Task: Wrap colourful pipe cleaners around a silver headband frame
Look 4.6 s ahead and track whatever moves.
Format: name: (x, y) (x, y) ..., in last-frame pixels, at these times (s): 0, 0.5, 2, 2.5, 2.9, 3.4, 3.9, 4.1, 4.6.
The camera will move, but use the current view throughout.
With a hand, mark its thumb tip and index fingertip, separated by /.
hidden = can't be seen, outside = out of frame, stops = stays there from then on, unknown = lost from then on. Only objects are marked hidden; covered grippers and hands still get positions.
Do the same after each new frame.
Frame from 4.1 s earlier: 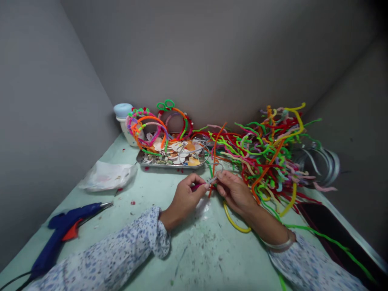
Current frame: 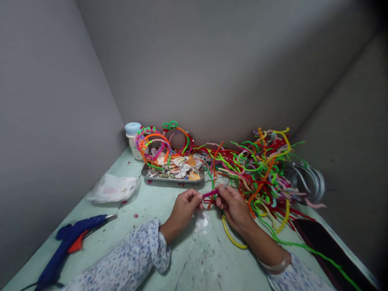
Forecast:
silver headband frame: (219, 183) (219, 184) (206, 181) (207, 183) (207, 179) stops
left hand: (204, 194)/(201, 203) (205, 199)/(206, 201) (200, 193)/(201, 195) stops
right hand: (219, 187)/(216, 190) (221, 187)/(215, 190) (241, 174)/(238, 170) (231, 173)/(231, 173) (235, 166)/(235, 173) (251, 149)/(255, 157) (248, 165)/(247, 163) (259, 177)/(262, 184) (258, 181)/(256, 181)

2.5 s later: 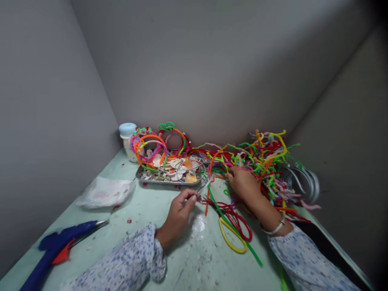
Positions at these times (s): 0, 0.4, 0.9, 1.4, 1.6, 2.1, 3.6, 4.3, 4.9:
silver headband frame: (205, 185) (205, 182) (204, 183) (203, 182) (204, 182) (204, 182) (204, 179) (201, 176) (200, 174)
short magenta strip: hidden hidden hidden hidden hidden hidden (193, 193) (190, 189) (189, 186)
long green pipe cleaner: hidden hidden hidden hidden hidden hidden hidden (229, 170) (237, 185)
tangled pile of colourful pipe cleaners: (257, 169) (257, 172) (256, 171) (255, 173) (254, 173) (253, 173) (249, 173) (253, 173) (252, 174)
right hand: (228, 174)/(228, 175) (232, 168)/(232, 175) (249, 151)/(253, 159) (245, 167)/(245, 165) (256, 179)/(259, 186) (256, 183)/(253, 183) (203, 192)/(199, 193) (241, 170)/(238, 170) (247, 200)/(246, 206)

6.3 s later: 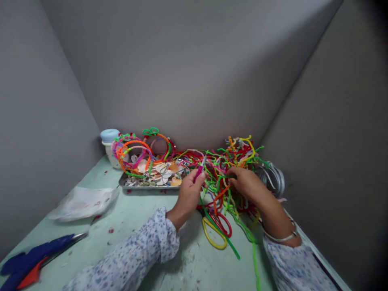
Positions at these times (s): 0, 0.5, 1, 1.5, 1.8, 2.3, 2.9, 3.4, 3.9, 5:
silver headband frame: (205, 161) (215, 163) (196, 155) (187, 169) (190, 172) (190, 171) (195, 180) (188, 170) (190, 174) (192, 185)
short magenta strip: (198, 173) (210, 172) (186, 166) (179, 180) (180, 185) (182, 188) (184, 188) (176, 182) (179, 185) (187, 189)
long green pipe cleaner: (221, 176) (221, 175) (210, 170) (210, 179) (216, 171) (207, 184) (200, 187) (194, 179) (216, 174) (239, 163)
left hand: (204, 172)/(208, 176) (215, 176)/(215, 181) (195, 166)/(192, 174) (190, 180)/(191, 182) (191, 186)/(193, 185) (187, 182)/(192, 182) (193, 188)/(193, 192) (186, 182)/(185, 184) (187, 184)/(188, 185) (188, 187)/(191, 191)
right hand: (231, 179)/(226, 175) (225, 178)/(220, 175) (234, 178)/(229, 173) (204, 187)/(200, 183) (216, 163)/(210, 168) (216, 186)/(200, 184) (208, 190)/(198, 188) (195, 184)/(193, 188) (190, 182)/(191, 183) (194, 189)/(190, 189)

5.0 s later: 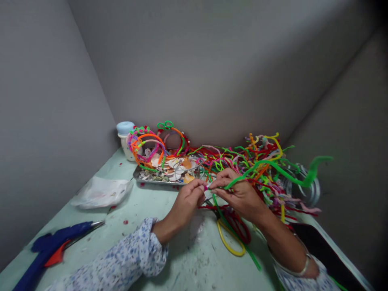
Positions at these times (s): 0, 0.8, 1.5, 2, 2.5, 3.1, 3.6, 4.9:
short magenta strip: (205, 188) (205, 187) (205, 188) (201, 189) (199, 197) (199, 198) (199, 198) (204, 198)
long green pipe cleaner: (270, 163) (272, 165) (274, 172) (265, 169) (281, 203) (265, 226) (277, 220) (270, 230)
left hand: (206, 187)/(208, 191) (205, 187)/(208, 189) (205, 188)/(206, 191) (203, 188)/(208, 188) (205, 195)/(209, 195) (206, 196)/(209, 193) (206, 197)/(209, 194) (208, 188)/(205, 197)
right hand: (213, 190)/(208, 189) (214, 190)/(209, 191) (213, 188)/(208, 189) (210, 187)/(207, 186) (214, 196)/(212, 194) (216, 200)/(212, 197) stops

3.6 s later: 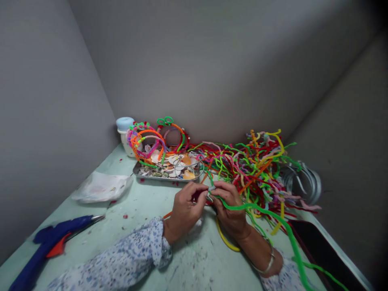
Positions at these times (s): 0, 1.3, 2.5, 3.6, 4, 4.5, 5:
long green pipe cleaner: (276, 217) (269, 226) (268, 222) (267, 223) (267, 224) (257, 234) (256, 237)
left hand: (205, 193)/(209, 190) (208, 184)/(205, 194) (207, 191)/(201, 196) (210, 186)/(199, 196) (207, 186)/(199, 195) (209, 190)/(203, 197) (211, 194)/(206, 197)

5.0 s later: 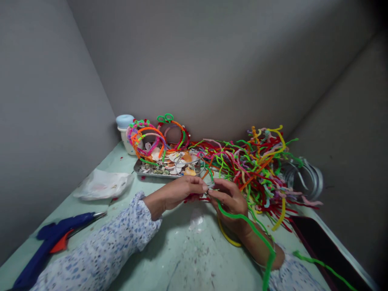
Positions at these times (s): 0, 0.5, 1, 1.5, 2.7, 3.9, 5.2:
silver headband frame: (210, 186) (212, 182) (213, 181) (214, 182) (213, 183) (213, 182) (208, 177)
long green pipe cleaner: (256, 231) (247, 234) (242, 234) (242, 236) (236, 237) (244, 236) (233, 238)
right hand: (213, 196)/(208, 194) (217, 193)/(211, 189) (213, 185)/(211, 186) (210, 189)/(209, 185) (209, 190)/(209, 186) (213, 184)/(210, 184) (208, 192)/(206, 182)

